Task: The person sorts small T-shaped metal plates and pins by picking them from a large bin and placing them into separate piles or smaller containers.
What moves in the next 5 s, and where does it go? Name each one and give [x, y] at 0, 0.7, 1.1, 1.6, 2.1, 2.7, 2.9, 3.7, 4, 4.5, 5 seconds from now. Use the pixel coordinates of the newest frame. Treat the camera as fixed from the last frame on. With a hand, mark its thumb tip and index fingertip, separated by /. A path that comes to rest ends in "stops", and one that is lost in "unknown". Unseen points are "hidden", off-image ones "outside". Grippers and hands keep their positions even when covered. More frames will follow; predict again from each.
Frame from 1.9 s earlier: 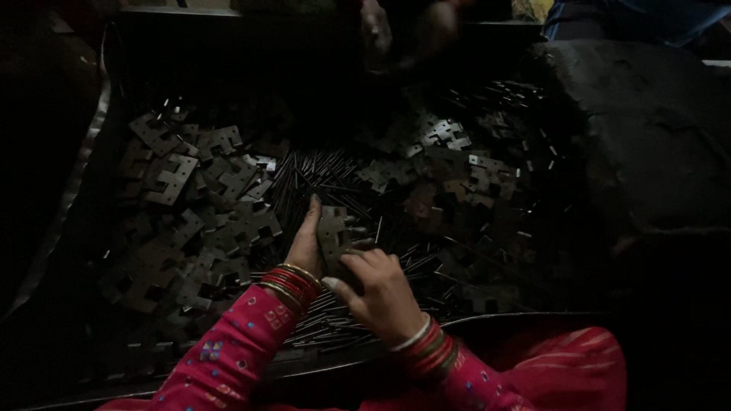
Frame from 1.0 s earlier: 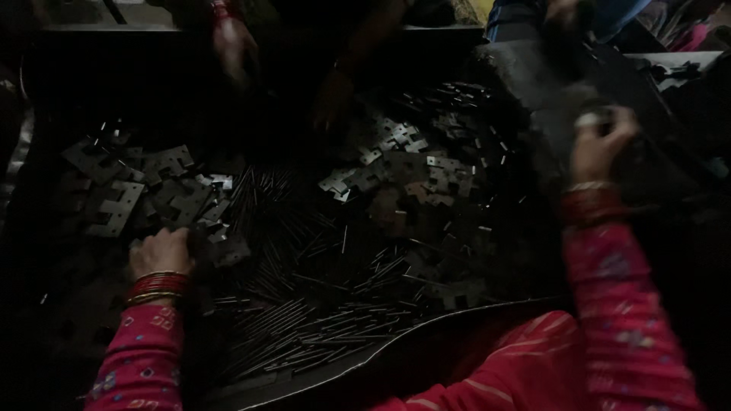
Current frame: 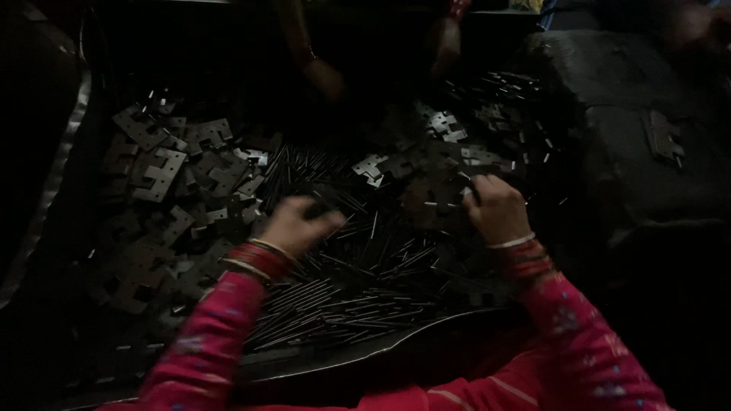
notched metal hinge plate: [320, 211] [306, 213] [328, 230] [429, 203] [636, 130] [636, 130] hidden hidden hidden hidden hidden
notched metal hinge plate: [463, 192] [405, 205] [346, 236] [447, 202] [648, 131] [648, 131] hidden hidden hidden hidden hidden
notched metal hinge plate: hidden hidden hidden hidden [321, 215] [342, 234] [357, 261] [332, 227] [344, 234] [388, 236] [634, 106]
notched metal hinge plate: hidden hidden hidden hidden hidden [387, 213] [414, 201] [384, 216] [365, 235] [404, 236] [659, 108]
left hand: [335, 228]/[322, 208] [316, 199]/[311, 207] [304, 196]/[342, 212] [292, 234]/[288, 217] [323, 217]/[306, 195] [349, 252]/[346, 238] [344, 270]/[344, 261] [333, 203]/[343, 211] [333, 200]/[355, 210] [261, 207]/[217, 198] [268, 177]/[248, 163]
right hand: [463, 190]/[471, 182] [434, 221]/[432, 214] [345, 267]/[361, 248] [449, 214]/[455, 198] [633, 128]/[700, 109] [369, 222]/[386, 196] [413, 194]/[434, 169] [392, 222]/[390, 215] [376, 242]/[383, 227] [401, 246]/[401, 232] [635, 102]/[675, 91]

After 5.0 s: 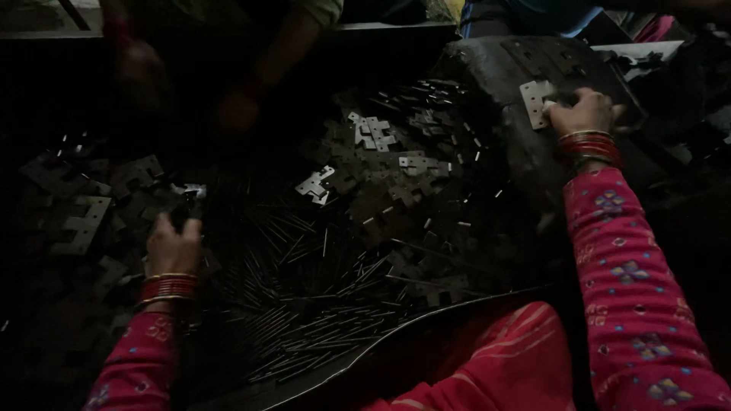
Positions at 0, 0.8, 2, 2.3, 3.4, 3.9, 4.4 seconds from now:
notched metal hinge plate: [560, 104] [546, 111] [546, 111] [546, 111] hidden hidden hidden
notched metal hinge plate: [183, 217] [266, 253] [284, 253] [292, 255] [321, 258] [337, 244] [345, 240]
notched metal hinge plate: hidden hidden [299, 259] [315, 256] [336, 254] [352, 241] [360, 240]
notched metal hinge plate: hidden hidden hidden hidden hidden [245, 205] [284, 227]
left hand: [204, 209]/[181, 197] [279, 261]/[273, 245] [276, 223]/[296, 236] [302, 233]/[315, 244] [211, 242]/[198, 230] [228, 209]/[225, 201] [288, 236]/[290, 231]
right hand: [543, 100]/[575, 86] [400, 191]/[414, 177] [304, 293]/[308, 283] [337, 248]/[339, 238] [341, 266]/[340, 254] [353, 254]/[353, 242] [356, 251]/[355, 242]

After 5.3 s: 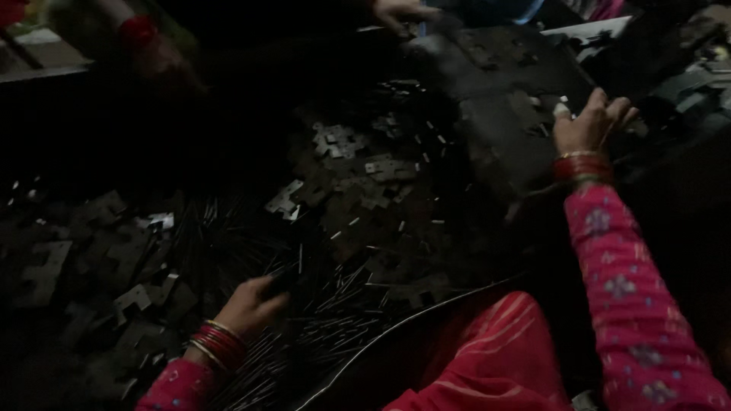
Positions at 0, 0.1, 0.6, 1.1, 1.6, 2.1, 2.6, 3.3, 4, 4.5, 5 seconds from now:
notched metal hinge plate: [280, 285] [267, 273] [254, 275] [257, 281] [289, 279] [298, 273] [490, 97] [488, 103] [488, 103] hidden hidden
notched metal hinge plate: hidden hidden hidden [268, 276] [303, 277] [314, 270] [509, 93] [498, 102] [498, 102] hidden hidden
notched metal hinge plate: hidden hidden hidden hidden hidden hidden [150, 244] [131, 257] [269, 267] [222, 263] [299, 284]
notched metal hinge plate: hidden hidden hidden hidden hidden hidden hidden hidden [358, 255] [357, 258] [318, 263]
left hand: [290, 296]/[290, 295] [283, 270]/[290, 279] [271, 267]/[276, 271] [230, 250]/[274, 258] [268, 244]/[301, 247] [172, 271]/[166, 260] [162, 225]/[144, 219] [97, 234]/[122, 223] [264, 276]/[258, 270] [225, 241]/[234, 242] [281, 243]/[320, 256]
right hand: [565, 93]/[599, 80] [497, 105]/[527, 90] [357, 204]/[379, 178] [296, 286]/[281, 271] [308, 287]/[306, 270] [312, 279]/[314, 262] [500, 81]/[512, 78] [330, 197]/[363, 175] [354, 258]/[360, 244] [383, 246]/[382, 232] [313, 245]/[317, 227]

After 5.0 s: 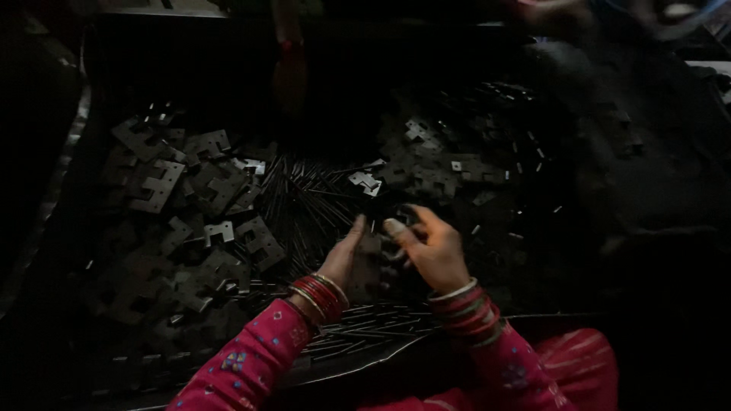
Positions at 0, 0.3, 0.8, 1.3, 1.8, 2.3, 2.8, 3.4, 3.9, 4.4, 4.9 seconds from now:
notched metal hinge plate: [365, 260] [373, 257] [377, 252] [631, 106] hidden hidden hidden hidden hidden hidden hidden
notched metal hinge plate: [391, 245] [387, 257] [393, 251] [653, 109] hidden hidden hidden hidden hidden hidden hidden
notched metal hinge plate: hidden hidden hidden [244, 191] [309, 222] [283, 226] [318, 254] [319, 212] [316, 232] [328, 252] [376, 257]
notched metal hinge plate: hidden hidden hidden hidden hidden hidden [465, 237] [484, 228] [416, 243] [358, 241] [392, 253]
left hand: [360, 217]/[390, 240] [370, 218]/[390, 235] [284, 226]/[256, 244] [263, 194]/[236, 186] [304, 200]/[315, 203] [297, 235]/[282, 219] [310, 249]/[317, 237] [333, 220]/[327, 213] [318, 209]/[318, 219] [316, 216]/[349, 229] [270, 234]/[252, 234]
right hand: [392, 227]/[396, 211] [386, 266]/[382, 251] [390, 261]/[391, 248] [651, 98]/[670, 80] [602, 112]/[642, 92] [416, 226]/[419, 208] [452, 234]/[471, 220] [502, 209]/[495, 206] [415, 235]/[413, 225] [368, 218]/[375, 200] [384, 269]/[384, 253]

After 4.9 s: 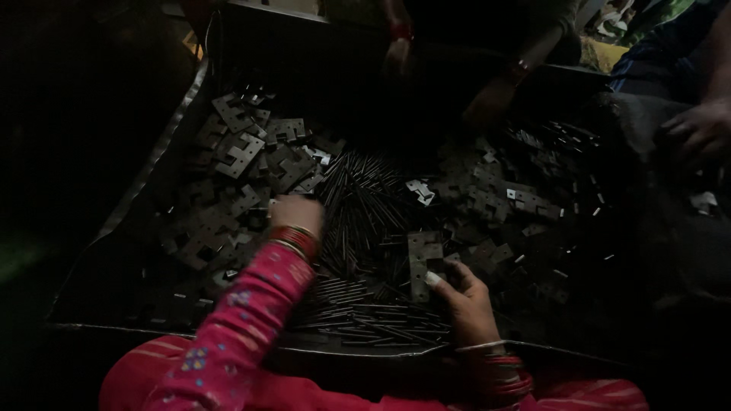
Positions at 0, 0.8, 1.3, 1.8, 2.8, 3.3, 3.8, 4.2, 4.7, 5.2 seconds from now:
notched metal hinge plate: [424, 265] [684, 199] [718, 204] [718, 204] hidden hidden hidden hidden hidden hidden
notched metal hinge plate: [440, 265] [702, 204] [730, 208] [730, 208] hidden hidden hidden hidden hidden hidden
notched metal hinge plate: hidden [277, 183] [352, 256] [319, 212] [412, 260] [418, 267] [416, 266] [543, 222] [706, 181] [706, 181]
notched metal hinge plate: hidden hidden hidden [492, 250] [428, 263] [434, 268] [432, 269] [563, 227] [721, 185] [721, 185]
notched metal hinge plate: hidden hidden hidden hidden hidden [302, 191] [327, 231] [322, 243] [335, 210] [367, 240]
left hand: [324, 224]/[307, 220] [296, 195]/[298, 172] [348, 254]/[361, 245] [336, 200]/[326, 204] [403, 226]/[399, 229] [307, 210]/[304, 194] [308, 237]/[322, 222] [306, 243]/[321, 233] [350, 219]/[354, 213] [380, 241]/[384, 249]
right hand: [429, 277]/[430, 263] [680, 188]/[714, 174] [591, 205]/[623, 197] [499, 241]/[505, 241] [422, 274]/[419, 262] [429, 277]/[430, 266] [429, 277]/[429, 265] [553, 236]/[559, 228] [688, 155]/outside [441, 270]/[424, 246]

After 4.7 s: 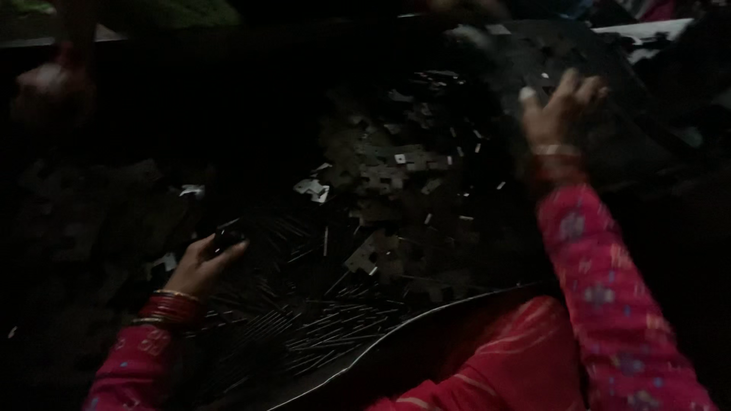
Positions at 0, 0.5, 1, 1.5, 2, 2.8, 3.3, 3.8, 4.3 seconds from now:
notched metal hinge plate: [226, 240] [272, 258] [299, 274] [317, 260] [320, 261] [542, 99] hidden hidden hidden
notched metal hinge plate: hidden [348, 234] [317, 264] [333, 257] [336, 258] [555, 98] hidden hidden hidden
notched metal hinge plate: hidden hidden hidden hidden hidden [143, 246] [220, 258] [233, 279] [229, 254]
notched metal hinge plate: hidden hidden hidden hidden hidden hidden [382, 273] [374, 221] [370, 231]
left hand: [246, 243]/[251, 234] [285, 254]/[296, 259] [275, 240]/[312, 248] [277, 245]/[270, 246] [198, 304]/[187, 277] [136, 244]/[135, 214] [202, 224]/[233, 232] [219, 289]/[226, 274] [240, 239]/[258, 239]
right hand: [522, 72]/[579, 37] [363, 254]/[339, 237] [288, 231]/[296, 222] [330, 272]/[326, 257] [332, 272]/[330, 257] [508, 92]/[551, 76] [391, 270]/[388, 257] [395, 243]/[397, 222] [385, 241]/[385, 227]

